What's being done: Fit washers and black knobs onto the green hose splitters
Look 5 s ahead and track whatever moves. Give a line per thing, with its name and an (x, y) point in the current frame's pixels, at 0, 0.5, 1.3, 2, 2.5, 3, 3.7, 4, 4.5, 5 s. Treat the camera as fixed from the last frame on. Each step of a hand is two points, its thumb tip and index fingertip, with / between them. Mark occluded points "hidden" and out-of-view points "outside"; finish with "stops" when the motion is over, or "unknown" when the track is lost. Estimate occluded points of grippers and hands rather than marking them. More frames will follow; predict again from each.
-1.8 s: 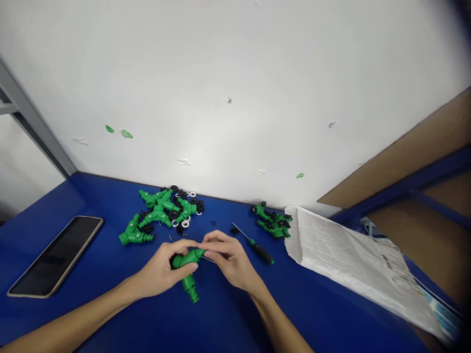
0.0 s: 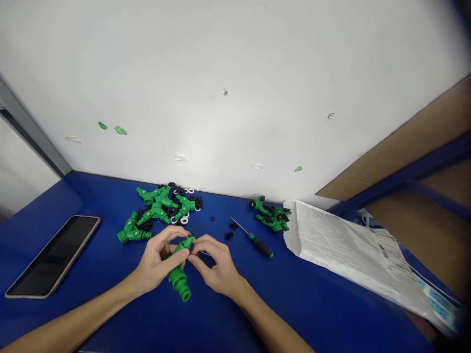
green Y-shaped hose splitter: (180, 267) (179, 277) (174, 289) (175, 292) (175, 283) (169, 271) (174, 265) (174, 257) (179, 248) (179, 251)
black rubber ring washer: (191, 240) (196, 246) (197, 263) (198, 264) (194, 254) (191, 247) (191, 244) hidden hidden hidden
black rubber ring washer: (212, 219) (212, 219) (212, 219) (212, 219) (212, 219) (212, 219) (212, 219) (212, 218) (208, 228) (202, 243)
left hand: (189, 249)/(188, 236) (191, 260)/(193, 247) (196, 273)/(195, 263) (199, 270)/(198, 266) (193, 259)/(190, 255) (188, 247)/(187, 245) (192, 244)/(190, 246) (186, 233)/(186, 229) (192, 244)/(175, 231) (192, 248)/(181, 230)
right hand: (193, 255)/(192, 256) (197, 253)/(199, 250) (197, 270)/(203, 269) (197, 271)/(203, 269) (199, 259)/(198, 266) (195, 252)/(193, 249) (218, 226)/(215, 229) (214, 222)/(211, 222) (216, 219)/(213, 220) (205, 242)/(200, 246)

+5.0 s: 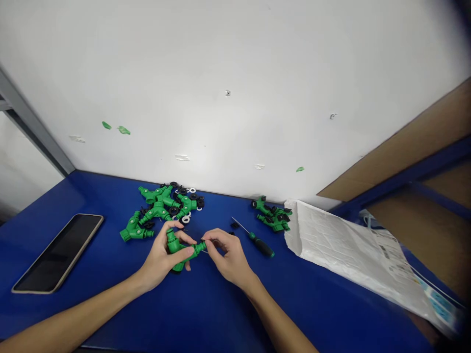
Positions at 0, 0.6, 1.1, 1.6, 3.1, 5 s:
green Y-shaped hose splitter: (181, 250) (180, 249) (184, 252) (187, 256) (188, 260) (175, 243)
left hand: (194, 247)/(183, 229) (193, 242)/(182, 230) (191, 254)/(199, 238) (193, 258)/(207, 238) (197, 260)/(199, 246) (183, 243)/(184, 231)
right hand: (206, 241)/(201, 245) (203, 250)/(200, 245) (205, 248)/(203, 242) (203, 250)/(200, 245) (204, 249)/(204, 253) (238, 244)/(232, 238)

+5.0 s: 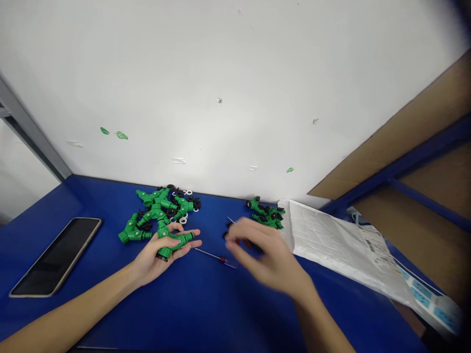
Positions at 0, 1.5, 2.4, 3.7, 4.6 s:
green Y-shaped hose splitter: (172, 242) (173, 246) (177, 244) (180, 237) (182, 246)
black plastic knob: (225, 235) (225, 235) (225, 235) (195, 230) (191, 242)
left hand: (180, 242)/(181, 231) (174, 224)/(182, 232) (180, 227)/(184, 230) (175, 222)/(180, 230) (181, 236)/(181, 243)

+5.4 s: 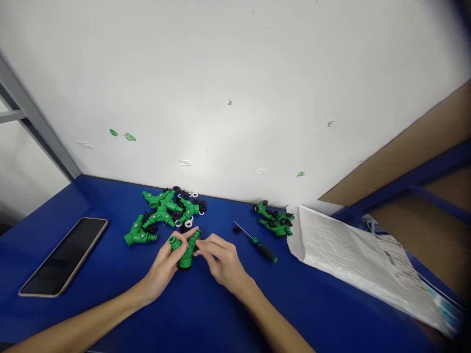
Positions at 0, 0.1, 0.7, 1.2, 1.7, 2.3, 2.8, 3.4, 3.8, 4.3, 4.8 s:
green Y-shaped hose splitter: (185, 250) (185, 250) (181, 254) (185, 248) (182, 245) (185, 249) (186, 257) (187, 259) (187, 252) (186, 256) (192, 242)
black plastic knob: (196, 248) (196, 249) (193, 255) (199, 247) (200, 241) (200, 243) (198, 248) (198, 250) (199, 250) (198, 252) (204, 239)
left hand: (185, 241)/(185, 249) (186, 241)/(186, 249) (193, 240)/(189, 243) (192, 242)/(186, 246) (186, 241)/(182, 245) (194, 254)/(191, 229) (198, 264)/(197, 226) (199, 270)/(199, 230) (192, 257)/(192, 221) (189, 265)/(196, 228) (196, 244)/(193, 236)
right hand: (201, 249)/(191, 253) (201, 251)/(193, 256) (198, 260)/(192, 255) (193, 250)/(193, 246) (199, 246)/(199, 236) (196, 248)/(196, 241) (197, 246)/(196, 255) (196, 247)/(199, 257) (200, 245)/(197, 237) (196, 258)/(196, 261) (222, 231)/(219, 227)

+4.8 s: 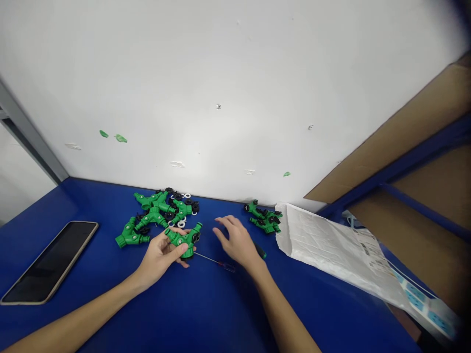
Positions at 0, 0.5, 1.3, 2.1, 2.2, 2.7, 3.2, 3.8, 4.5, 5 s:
green Y-shaped hose splitter: (185, 241) (185, 243) (184, 247) (183, 253) (183, 253) (183, 245) (183, 247) (183, 246) (186, 243) (189, 247)
black plastic knob: (226, 227) (224, 227) (188, 246) (189, 249) (189, 249) (187, 245) (187, 248) (186, 248) (183, 245) (180, 243)
left hand: (188, 243)/(185, 235) (190, 246)/(186, 235) (197, 258)/(193, 242) (195, 262)/(194, 243) (196, 265)/(195, 243) (194, 256)/(191, 243) (193, 258)/(192, 242) (193, 259)/(189, 243) (185, 234)/(185, 234) (190, 243)/(188, 240)
right hand: (214, 230)/(211, 226) (221, 228)/(220, 225) (192, 251)/(184, 246) (192, 251)/(191, 262) (193, 251)/(192, 264) (192, 249)/(186, 255) (191, 250)/(185, 259) (188, 251)/(180, 251) (215, 233)/(209, 227) (210, 235)/(209, 244)

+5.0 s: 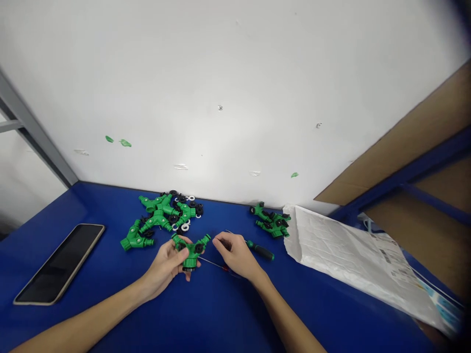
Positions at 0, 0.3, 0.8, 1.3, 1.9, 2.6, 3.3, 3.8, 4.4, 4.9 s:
black plastic knob: (182, 247) (183, 255) (181, 247) (189, 243) (191, 246) (194, 253) stops
small metal screw: hidden hidden (196, 220) (197, 242) (192, 244) (196, 248) (194, 248) (195, 245) (194, 246) (195, 249)
left hand: (192, 247)/(191, 244) (199, 265)/(192, 251) (194, 254)/(189, 242) (189, 245)/(194, 237) (191, 250)/(197, 240) (194, 257)/(199, 245) (193, 253)/(199, 244) stops
right hand: (213, 238)/(212, 248) (196, 227)/(191, 225) (196, 222)/(196, 226) (199, 243)/(197, 249) (194, 244)/(190, 250) (193, 249)/(198, 251) (191, 247)/(195, 254) (194, 249)/(193, 248) (196, 245)/(192, 249) (195, 251)/(193, 253)

